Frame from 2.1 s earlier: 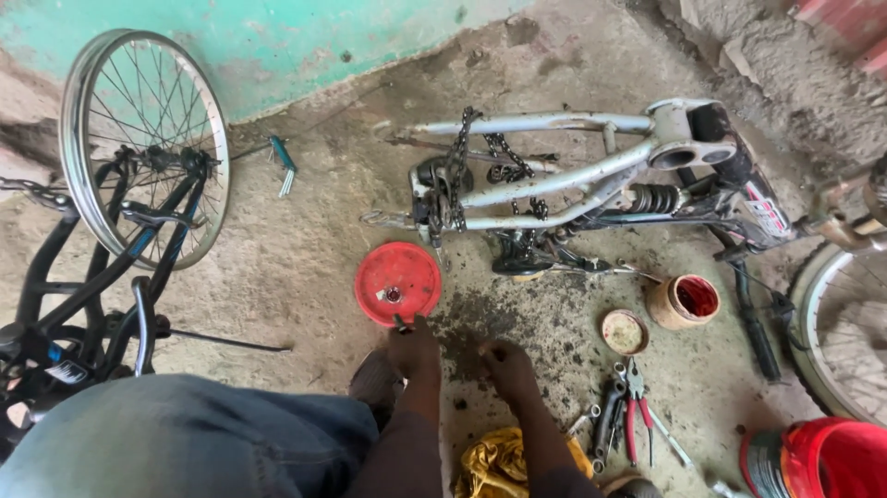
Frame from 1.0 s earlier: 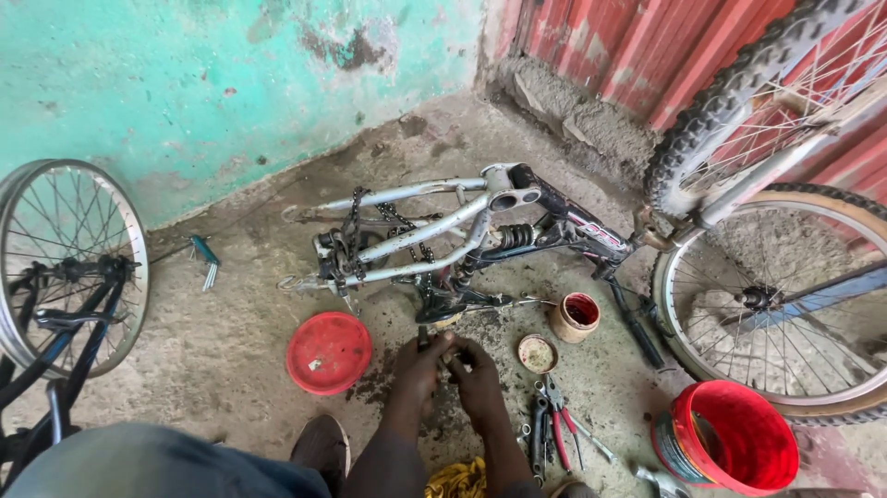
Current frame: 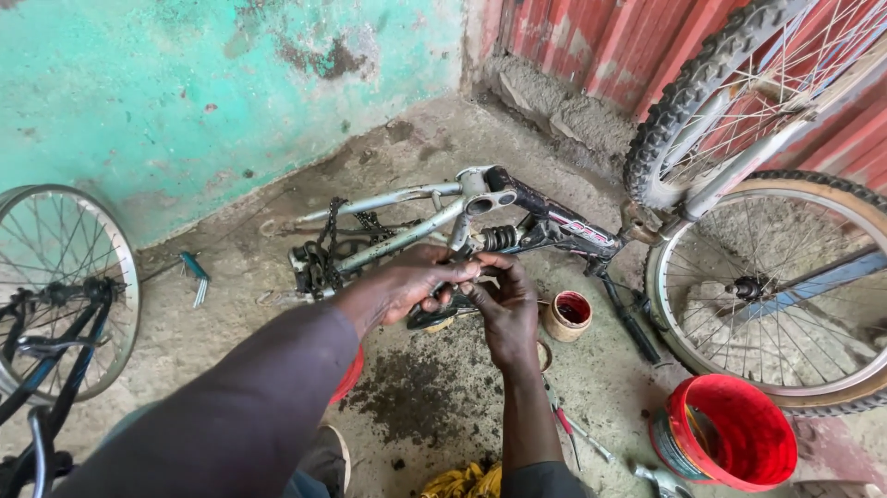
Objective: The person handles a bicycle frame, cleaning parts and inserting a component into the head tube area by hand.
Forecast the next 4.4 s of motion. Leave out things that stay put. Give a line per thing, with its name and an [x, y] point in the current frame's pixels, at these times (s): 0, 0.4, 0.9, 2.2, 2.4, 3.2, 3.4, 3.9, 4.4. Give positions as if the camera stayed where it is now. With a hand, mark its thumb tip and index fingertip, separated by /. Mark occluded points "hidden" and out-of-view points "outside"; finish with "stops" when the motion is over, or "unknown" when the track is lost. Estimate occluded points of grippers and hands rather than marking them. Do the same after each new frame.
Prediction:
dark steel bottom bracket spindle: [450, 270] [440, 269] [492, 313] [451, 281] [424, 233] [421, 178] stops
silver bearing cup with red grease: hidden hidden hidden [458, 275] [425, 216] [417, 167] stops
left hand: [481, 270]/[471, 274] [464, 276]/[454, 279] [511, 310]/[505, 317] [474, 268]/[456, 263] [444, 222]/[423, 215] [433, 165]/[414, 162] stops
right hand: [457, 285]/[478, 253] [442, 287]/[458, 268] [537, 314]/[546, 310] [509, 225]/[502, 208] [490, 224]/[483, 204] [498, 227]/[498, 198] [484, 233]/[478, 208] [449, 240]/[474, 205] [510, 218]/[484, 193]

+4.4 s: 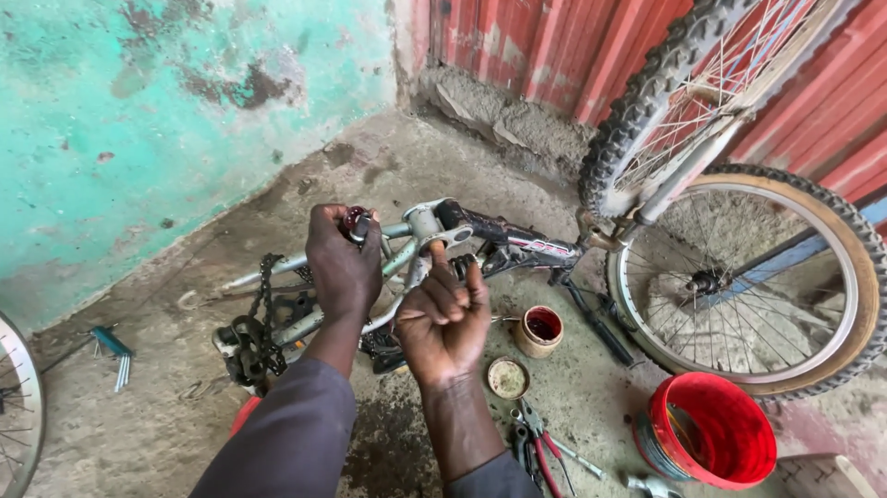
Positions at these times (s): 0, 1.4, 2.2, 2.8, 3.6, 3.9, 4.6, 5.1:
right hand: [471, 267]/[437, 244] [410, 292]/[432, 247] [397, 302]/[433, 255] [425, 279]/[431, 251] [408, 295]/[435, 251] [423, 260]/[401, 238] [455, 252]/[436, 244] [421, 303]/[433, 252]

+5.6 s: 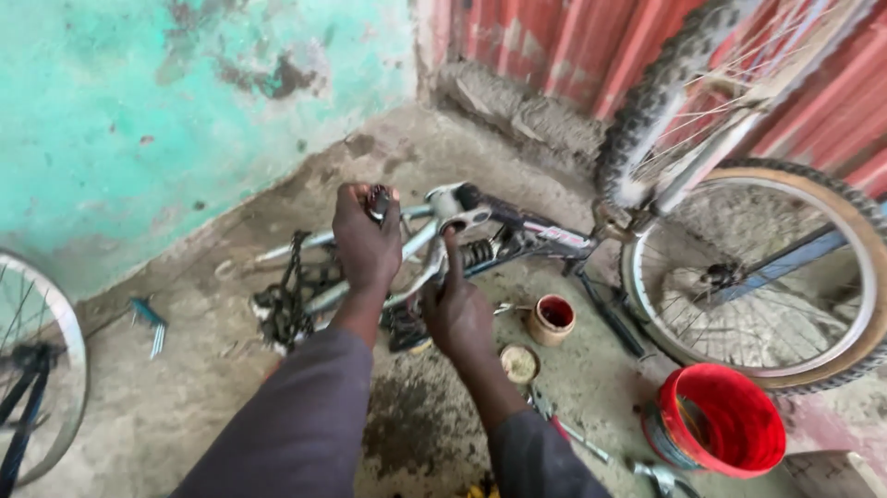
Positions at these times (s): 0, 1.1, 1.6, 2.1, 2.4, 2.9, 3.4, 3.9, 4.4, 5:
dark steel bottom bracket spindle: [378, 205] [422, 301] [463, 296] [471, 272] [453, 320] [430, 320] [450, 296] [391, 266] [422, 276] [424, 254]
silver bearing cup with red grease: [377, 195] [422, 260] [413, 263] [426, 285] [431, 291] [413, 281] [434, 259] [437, 271] [467, 278] [485, 235]
left hand: [389, 194]/[371, 197] [426, 264]/[417, 248] [400, 266]/[412, 246] [398, 285]/[434, 267] [397, 290]/[434, 275] [405, 288]/[422, 283] [418, 268]/[431, 245] [455, 275]/[432, 260] [481, 294]/[458, 247] [422, 212]/[445, 206]
right hand: [432, 287]/[450, 231] [429, 316]/[419, 297] [495, 312]/[480, 331] [500, 290]/[474, 303] [463, 313]/[457, 308] [509, 270]/[511, 257] [559, 229]/[519, 214] [519, 262]/[509, 264] [490, 284]/[474, 272] [487, 250]/[504, 229]

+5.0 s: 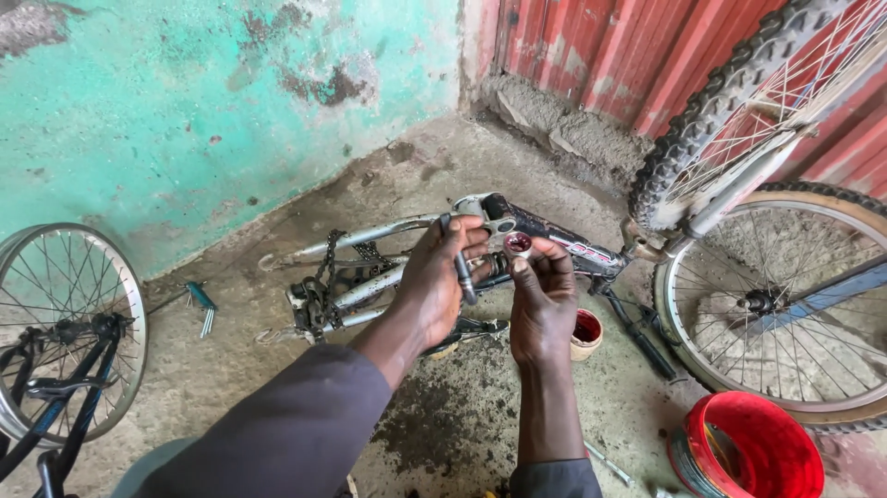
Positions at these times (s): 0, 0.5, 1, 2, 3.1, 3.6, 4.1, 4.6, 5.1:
dark steel bottom bracket spindle: [459, 259] [460, 264] [491, 254] [497, 262] [496, 269] [495, 277] [490, 271] [509, 271] [512, 271]
silver bearing cup with red grease: [517, 245] [463, 253] [455, 256] [453, 282] hidden hidden hidden hidden hidden
left hand: [460, 219]/[481, 216] [422, 228]/[450, 206] [439, 221]/[487, 216] [442, 238]/[478, 265] [503, 257]/[485, 281] [501, 271]/[456, 249] [504, 264]/[473, 281] [513, 270]/[479, 232] [509, 277]/[514, 255]
right hand: [518, 259]/[535, 240] [483, 269]/[487, 264] [514, 264]/[518, 254] [524, 273]/[539, 254] [505, 302]/[508, 298] [513, 310]/[510, 303] [501, 303]/[493, 307] [524, 300]/[528, 285] [527, 298]/[534, 281]

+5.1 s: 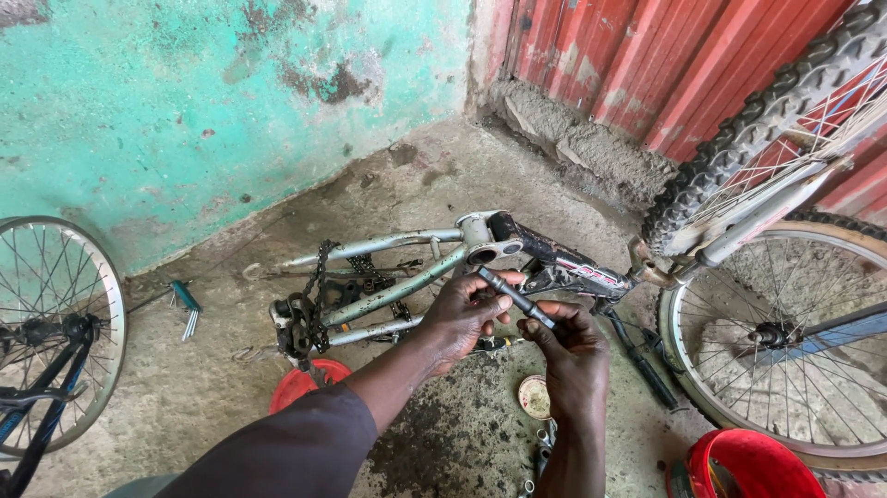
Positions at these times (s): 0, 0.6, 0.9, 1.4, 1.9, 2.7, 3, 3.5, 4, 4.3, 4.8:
dark steel bottom bracket spindle: [516, 297] [517, 296] [525, 290] [528, 283] [529, 284] [533, 284] [535, 296] [528, 300] [540, 277] [543, 277] [553, 278]
silver bearing cup with red grease: hidden hidden hidden [468, 267] [470, 262] [463, 255] [485, 277] [480, 277] [476, 256] stops
left hand: [511, 304]/[518, 280] [505, 304]/[510, 277] [509, 291]/[500, 271] [504, 281]/[503, 273] [501, 280]/[508, 270] [496, 268]/[506, 249] [521, 292]/[532, 270] [517, 292]/[524, 283] [467, 271]/[472, 235] [465, 266]/[486, 230] [480, 265]/[496, 239]
right hand: [530, 329]/[539, 311] [532, 322]/[544, 309] [540, 314]/[556, 297] [557, 308]/[554, 293] [586, 301]/[552, 316] [556, 310]/[562, 296] [544, 311]/[545, 294] [539, 314]/[538, 297] [568, 310]/[556, 301] [584, 310]/[577, 296] [592, 307]/[592, 292]

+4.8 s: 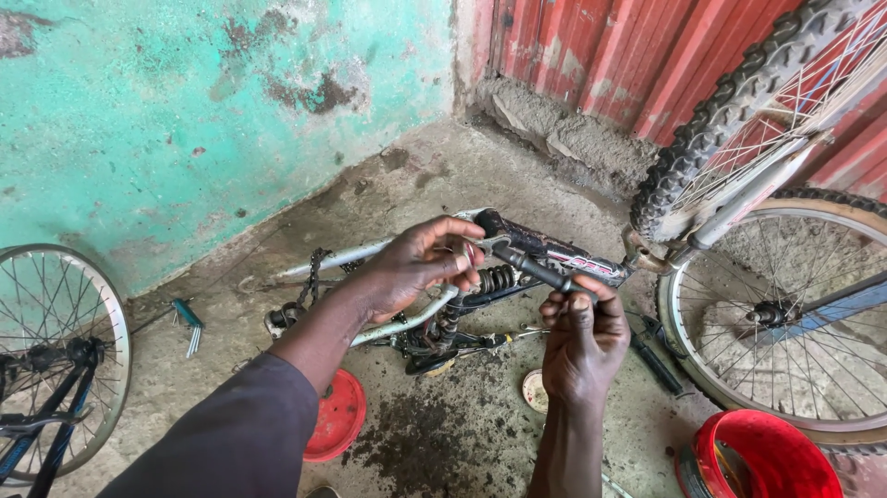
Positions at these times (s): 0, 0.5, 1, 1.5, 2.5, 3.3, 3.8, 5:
dark steel bottom bracket spindle: [541, 273] [522, 278] [513, 242] [510, 260] [496, 305] [466, 271] [471, 230] [489, 262]
silver bearing cup with red grease: [463, 253] [469, 270] [423, 234] [426, 243] [466, 290] hidden hidden [409, 239]
left hand: [467, 264]/[483, 238] [508, 284]/[514, 277] [467, 268]/[469, 249] [463, 280]/[472, 255] [513, 321]/[501, 313] [480, 275]/[465, 278] [445, 271]/[444, 262] [427, 228]/[438, 228]
right hand: [581, 299]/[580, 283] [577, 243]/[555, 239] [571, 243]/[554, 222] [568, 273]/[553, 246] [509, 273]/[499, 276] [469, 314]/[462, 321] [480, 250]/[473, 265] [503, 289]/[493, 298]

